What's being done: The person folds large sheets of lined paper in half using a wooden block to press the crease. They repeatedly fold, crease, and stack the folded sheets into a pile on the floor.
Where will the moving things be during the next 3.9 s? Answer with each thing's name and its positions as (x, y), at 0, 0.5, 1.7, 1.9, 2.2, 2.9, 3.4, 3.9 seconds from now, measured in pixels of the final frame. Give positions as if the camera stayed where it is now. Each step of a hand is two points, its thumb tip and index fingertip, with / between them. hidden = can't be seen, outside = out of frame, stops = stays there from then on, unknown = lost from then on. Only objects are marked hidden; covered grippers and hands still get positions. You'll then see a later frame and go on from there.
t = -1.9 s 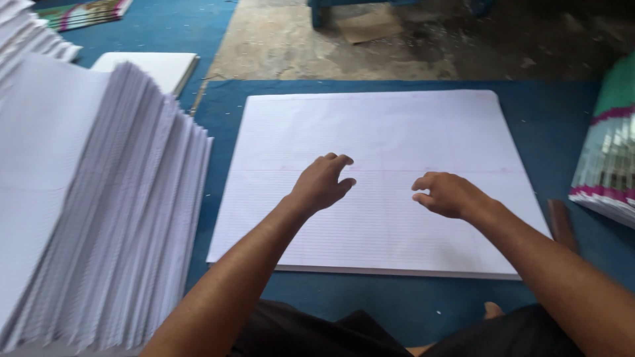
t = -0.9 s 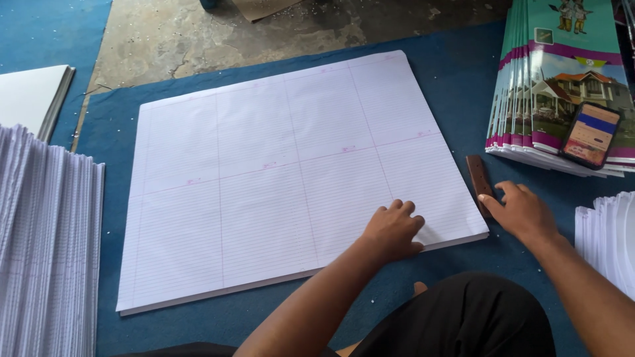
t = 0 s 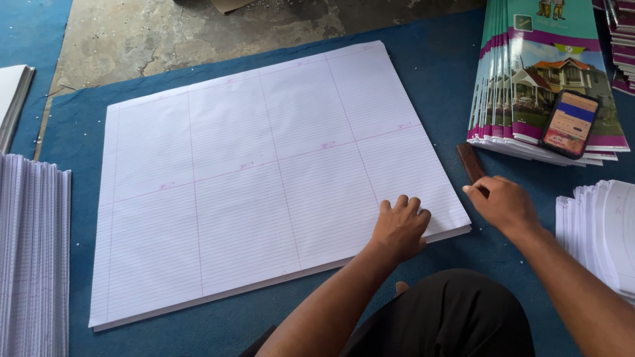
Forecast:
left hand: (420, 240)/(420, 219) (426, 243)/(419, 215) (422, 176)/(419, 174) (408, 162)/(411, 166) (383, 141)/(393, 142) (352, 113)/(367, 116) (388, 102)/(373, 109) (387, 105)/(371, 106)
right hand: (467, 190)/(475, 192) (451, 207)/(462, 209) (466, 209)/(470, 224) (457, 211)/(471, 225) (438, 225)/(456, 229) (453, 225)/(464, 224) stops

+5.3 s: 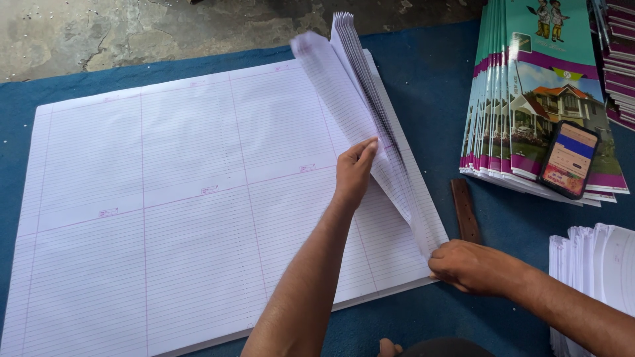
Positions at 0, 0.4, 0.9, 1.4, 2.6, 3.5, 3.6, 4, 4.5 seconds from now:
bunch of large lined paper sheets: (242, 187) (242, 188) (242, 187) (243, 187) (239, 188) (284, 179) (281, 178) (255, 182) (221, 187)
left hand: (374, 148)/(378, 140) (375, 150)/(379, 158) (371, 145)/(375, 154) (375, 143)/(358, 126) (362, 153)/(359, 155) (206, 200)/(202, 204) (193, 201)/(189, 206) (129, 217)/(124, 220) (58, 235)/(50, 237)
right hand: (433, 280)/(447, 282) (433, 279)/(448, 281) (403, 198)/(411, 186) (420, 167)/(409, 176) (360, 184)/(371, 186) (297, 213)/(311, 179) (287, 213)/(303, 175) (252, 221)/(267, 174) (229, 226)/(248, 176)

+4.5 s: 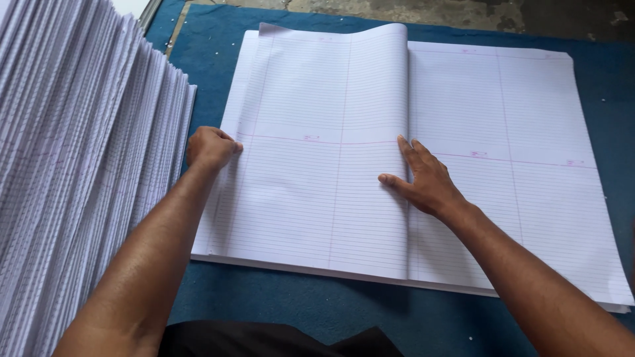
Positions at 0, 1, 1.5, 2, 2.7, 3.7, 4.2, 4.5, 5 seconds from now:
bunch of large lined paper sheets: (347, 149) (319, 146) (319, 146) (319, 148) (321, 149) (313, 149) stops
brown wooden block: hidden hidden hidden hidden hidden outside outside (606, 194) (456, 186)
left hand: (242, 146)/(235, 147) (229, 146)/(221, 145) (227, 146)/(222, 145) (258, 149)/(262, 138) (345, 196)/(333, 146) (338, 197)/(330, 144) (339, 197)/(330, 145) (339, 195)/(329, 143) (345, 197)/(334, 147)
right hand: (380, 179)/(403, 140) (382, 159)/(398, 135) (373, 162)/(392, 130) (369, 171)/(392, 132) (366, 171)/(400, 134) (624, 238)/outside (628, 236)/outside (589, 196)/(599, 192) (444, 170)/(428, 157)

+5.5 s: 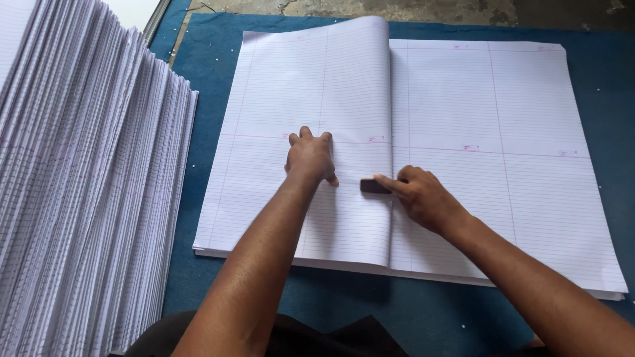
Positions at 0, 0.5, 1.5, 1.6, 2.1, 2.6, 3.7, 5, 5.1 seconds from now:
brown wooden block: (387, 186) (394, 127) (394, 55) (394, 56) (386, 90) (382, 148) (384, 245) (480, 180) (481, 190)
left hand: (338, 188)/(329, 143) (339, 188)/(330, 143) (334, 186)/(328, 147) (334, 186)/(328, 147) (334, 186)/(329, 147) (334, 186)/(322, 151) (328, 179)/(312, 165) (330, 182)/(311, 173) (328, 181)/(308, 170)
right hand: (395, 190)/(373, 177) (403, 136)/(387, 117) (395, 63)/(401, 42) (394, 65)/(400, 43) (387, 100)/(381, 80) (388, 156)/(374, 137) (393, 247)/(371, 238) (457, 173)/(459, 157) (434, 172)/(438, 159)

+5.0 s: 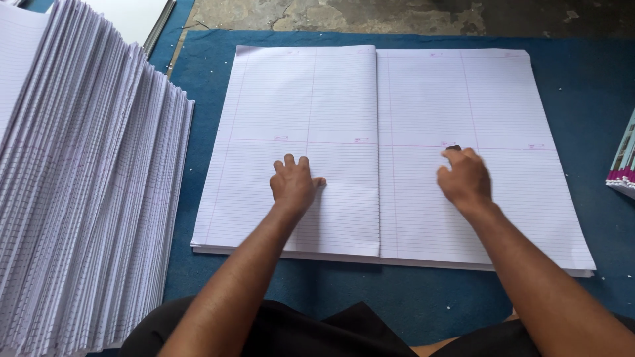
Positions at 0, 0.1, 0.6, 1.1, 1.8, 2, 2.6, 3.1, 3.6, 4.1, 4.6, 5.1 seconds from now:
bunch of large lined paper sheets: (302, 145) (302, 145) (302, 149) (312, 149) (358, 147) (356, 148) (331, 149) (321, 145) stops
left hand: (323, 182)/(305, 174) (321, 181)/(302, 171) (285, 172)/(273, 165) (253, 167)/(245, 165) (273, 160)/(267, 163) (271, 159)/(269, 165) (276, 162)/(271, 170) (285, 169)/(270, 167) (283, 172)/(271, 166) (279, 171)/(272, 166) (276, 169)/(273, 165) (273, 169)/(271, 160)
right hand: (442, 169)/(444, 154) (421, 169)/(424, 156) (367, 164)/(386, 161) (384, 153)/(384, 167) (425, 148)/(428, 158) (392, 150)/(405, 148) (355, 175)/(379, 143) (314, 175)/(340, 143) (316, 164)/(337, 140) (326, 165)/(344, 139) (320, 167)/(341, 140) (317, 169)/(341, 143)

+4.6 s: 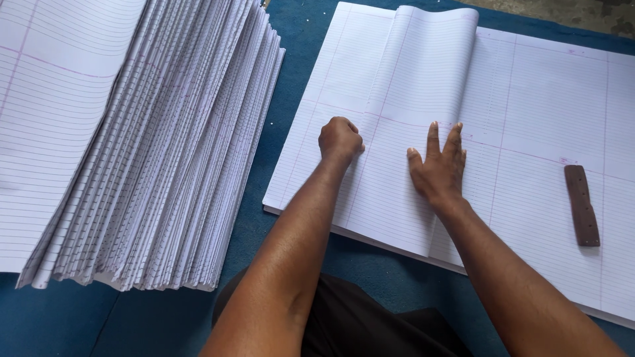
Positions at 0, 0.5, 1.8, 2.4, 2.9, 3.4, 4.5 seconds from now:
brown wooden block: (582, 205) (582, 205) (582, 205) (575, 206) (541, 171) (433, 150) (459, 68)
left hand: (359, 142)/(356, 137) (356, 141)/(355, 131) (357, 134)/(364, 118) (367, 148)/(370, 142) (384, 167)/(373, 142) (384, 165)/(372, 116) (383, 162)/(369, 129)
right hand: (409, 150)/(437, 124) (405, 151)/(436, 127) (412, 154)/(432, 126) (552, 175)/(569, 165) (534, 181)/(540, 176) (434, 160)/(424, 139) (456, 87)/(456, 65)

